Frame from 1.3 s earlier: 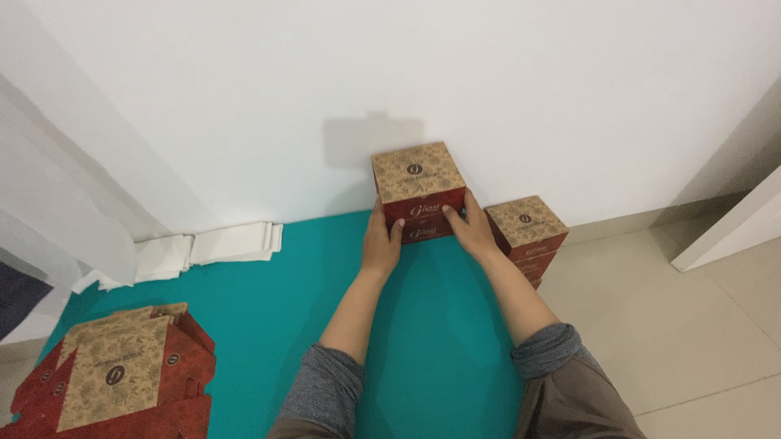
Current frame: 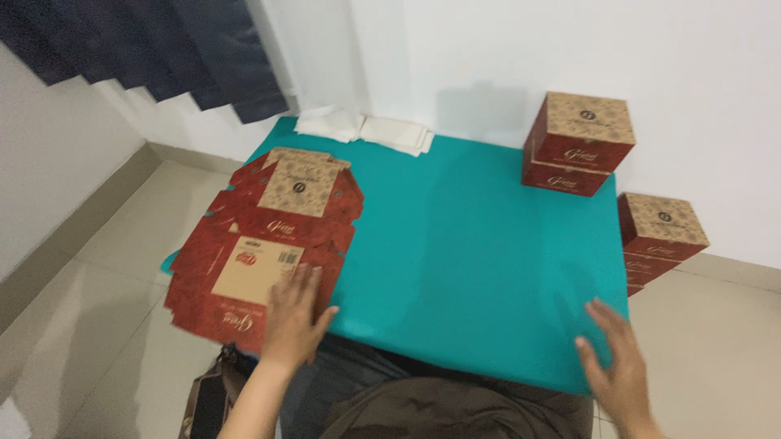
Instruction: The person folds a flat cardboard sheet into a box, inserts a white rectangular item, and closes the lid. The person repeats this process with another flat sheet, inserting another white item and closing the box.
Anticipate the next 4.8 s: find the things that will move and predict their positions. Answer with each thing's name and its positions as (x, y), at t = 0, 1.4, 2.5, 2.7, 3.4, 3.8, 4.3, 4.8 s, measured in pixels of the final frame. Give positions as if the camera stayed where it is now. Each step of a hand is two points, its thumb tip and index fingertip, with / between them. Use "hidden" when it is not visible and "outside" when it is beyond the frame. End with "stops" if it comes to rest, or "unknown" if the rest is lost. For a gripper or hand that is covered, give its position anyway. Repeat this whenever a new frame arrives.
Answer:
flat die-cut cardboard box sheet: (271, 244) (278, 240) (306, 166) (316, 124) (440, 263) (451, 252) (449, 249) (449, 245)
left hand: (335, 309)/(317, 268) (304, 295)/(297, 298) (259, 180)/(256, 183) (210, 155)/(218, 171) (378, 286)/(358, 268) (380, 302)/(379, 281) (385, 305)/(380, 279) (463, 353)/(468, 322)
right hand: (579, 341)/(587, 309) (535, 387)/(532, 365) (533, 392)/(527, 370) (531, 390)/(525, 368) (500, 352)/(497, 326) (524, 336)/(526, 307) (515, 324)/(538, 298) (496, 329)/(524, 301)

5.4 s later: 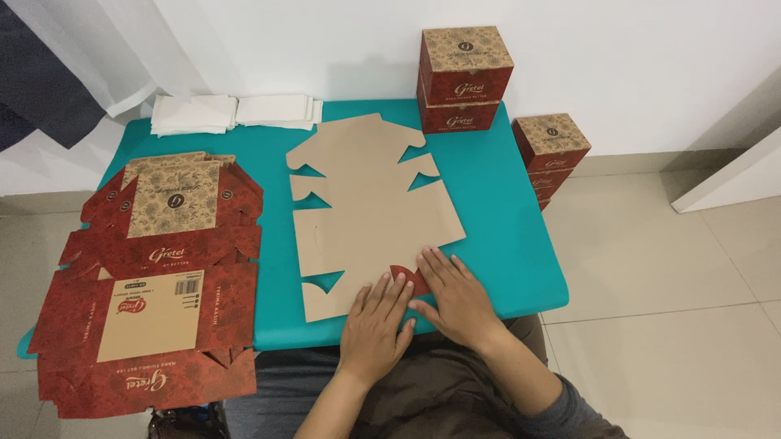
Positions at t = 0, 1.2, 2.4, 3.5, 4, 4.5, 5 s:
left hand: (414, 320)/(412, 283) (333, 338)/(323, 312) (360, 303)/(340, 263) (418, 322)/(415, 287) (409, 318)/(403, 290) (332, 302)/(304, 283) (337, 306)/(351, 260)
right hand: (411, 304)/(418, 257) (433, 307)/(447, 267) (452, 287)/(467, 248) (415, 265)/(406, 222) (408, 284)/(405, 237) (421, 282)/(431, 242) (430, 285)/(441, 251)

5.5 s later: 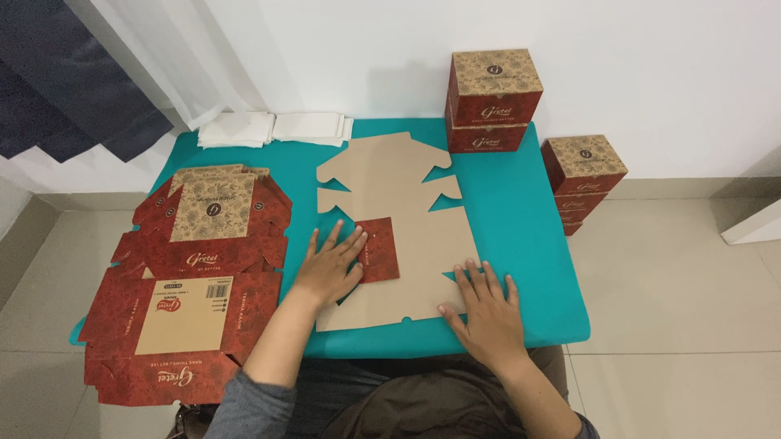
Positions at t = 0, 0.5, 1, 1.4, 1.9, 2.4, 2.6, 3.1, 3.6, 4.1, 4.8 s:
flat die-cut cardboard box sheet: (394, 229) (398, 227) (384, 247) (400, 250) (386, 249) (370, 256) (371, 257) (369, 258) (373, 260) (401, 266) (374, 226)
left hand: (362, 263)/(364, 232) (365, 242)/(359, 210) (340, 261)/(348, 258) (427, 327)/(428, 314) (437, 337)/(439, 310) (448, 344)/(449, 305) (450, 347)/(453, 307) (450, 346)/(452, 304) (351, 308)/(350, 269) (298, 337)/(316, 303) (386, 336)/(389, 333)
right hand: (442, 309)/(457, 268) (443, 309)/(458, 268) (488, 277)/(486, 241) (481, 175)/(492, 154) (476, 287)/(472, 248) (451, 332)/(447, 275) (455, 306)/(449, 256) (445, 300)/(446, 248) (440, 313)/(452, 276) (500, 219)/(494, 224) (464, 213)/(474, 192)

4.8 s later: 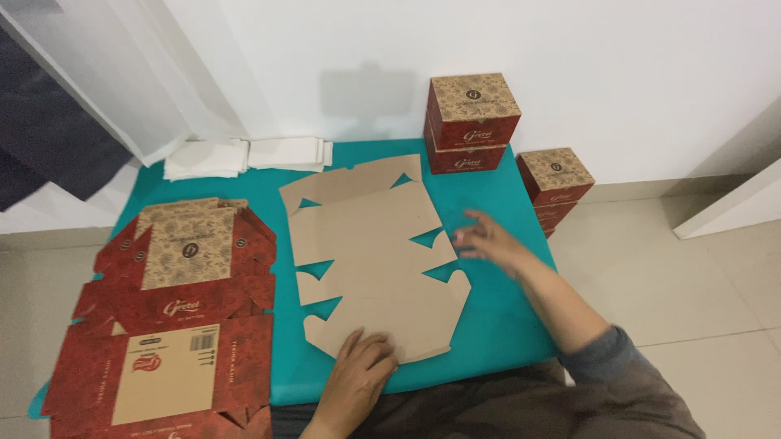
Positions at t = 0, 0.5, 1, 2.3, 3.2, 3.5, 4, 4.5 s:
flat die-cut cardboard box sheet: (372, 256) (384, 264) (384, 265) (384, 264) (394, 260) stops
left hand: (394, 369)/(396, 365) (429, 351)/(420, 298) (435, 330)/(416, 288) (434, 392)/(435, 340) (405, 364)/(408, 351) (411, 390)/(413, 354) (369, 397)/(371, 363) (377, 391)/(382, 353)
right hand: (458, 235)/(463, 212) (439, 328)/(427, 281) (424, 312)/(423, 266) (440, 349)/(432, 297) (460, 368)/(463, 332) (420, 402)/(413, 358) (451, 379)/(448, 343) (438, 382)/(425, 366)

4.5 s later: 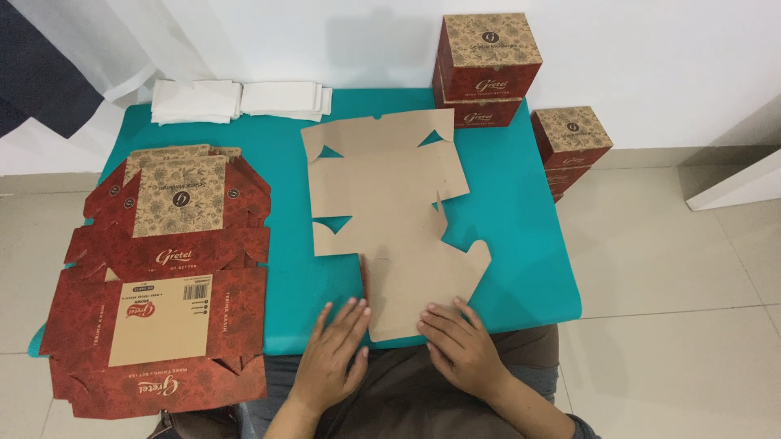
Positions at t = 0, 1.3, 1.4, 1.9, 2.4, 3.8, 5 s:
flat die-cut cardboard box sheet: (393, 222) (397, 224) (400, 223) (400, 223) (388, 218) (385, 256) (400, 246)
left hand: (365, 348)/(371, 311) (341, 272)/(345, 240) (351, 279)/(365, 247) (354, 250)/(368, 217) (357, 258)/(356, 251) (418, 332)/(438, 281) (438, 317)/(443, 274)
right hand: (427, 342)/(415, 326) (430, 345)/(418, 327) (430, 345)/(418, 327) (429, 343)/(420, 328) (486, 296)/(480, 292) (468, 280)/(485, 230) (502, 229)/(505, 182)

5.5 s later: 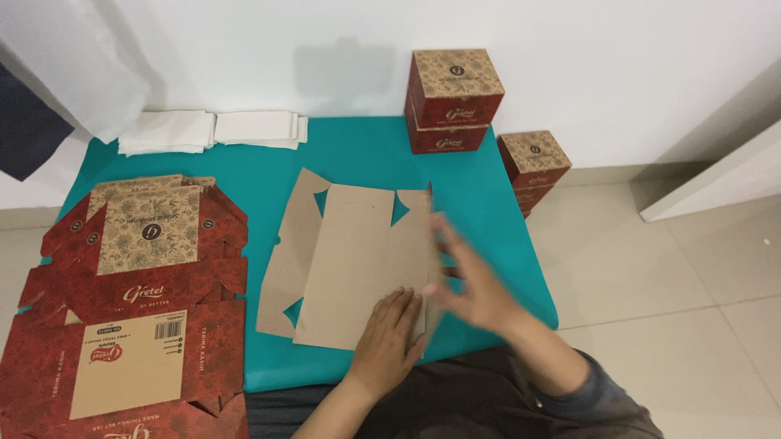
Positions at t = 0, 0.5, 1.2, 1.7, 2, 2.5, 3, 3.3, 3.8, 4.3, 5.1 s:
flat die-cut cardboard box sheet: (366, 268) (362, 265) (361, 269) (356, 260) (395, 254) (394, 251) (360, 261) (361, 262) (364, 265) (369, 274) (384, 265)
left hand: (426, 338)/(419, 298) (364, 342)/(359, 316) (331, 345)/(330, 304) (342, 344)/(333, 306) (405, 372)/(409, 333) (365, 345)/(366, 312) (353, 339)/(337, 298) (352, 340)/(346, 304) (353, 336)/(345, 303) (385, 337)/(392, 304) (314, 318)/(286, 284)
right hand: (428, 291)/(438, 220) (415, 360)/(400, 302) (397, 345)/(404, 278) (371, 316)/(368, 267) (499, 272)/(497, 252) (477, 259)/(473, 236) (389, 358)/(377, 310) (412, 322)/(404, 270) (395, 299)/(397, 240) (399, 334)/(403, 290) (428, 179)/(437, 174)

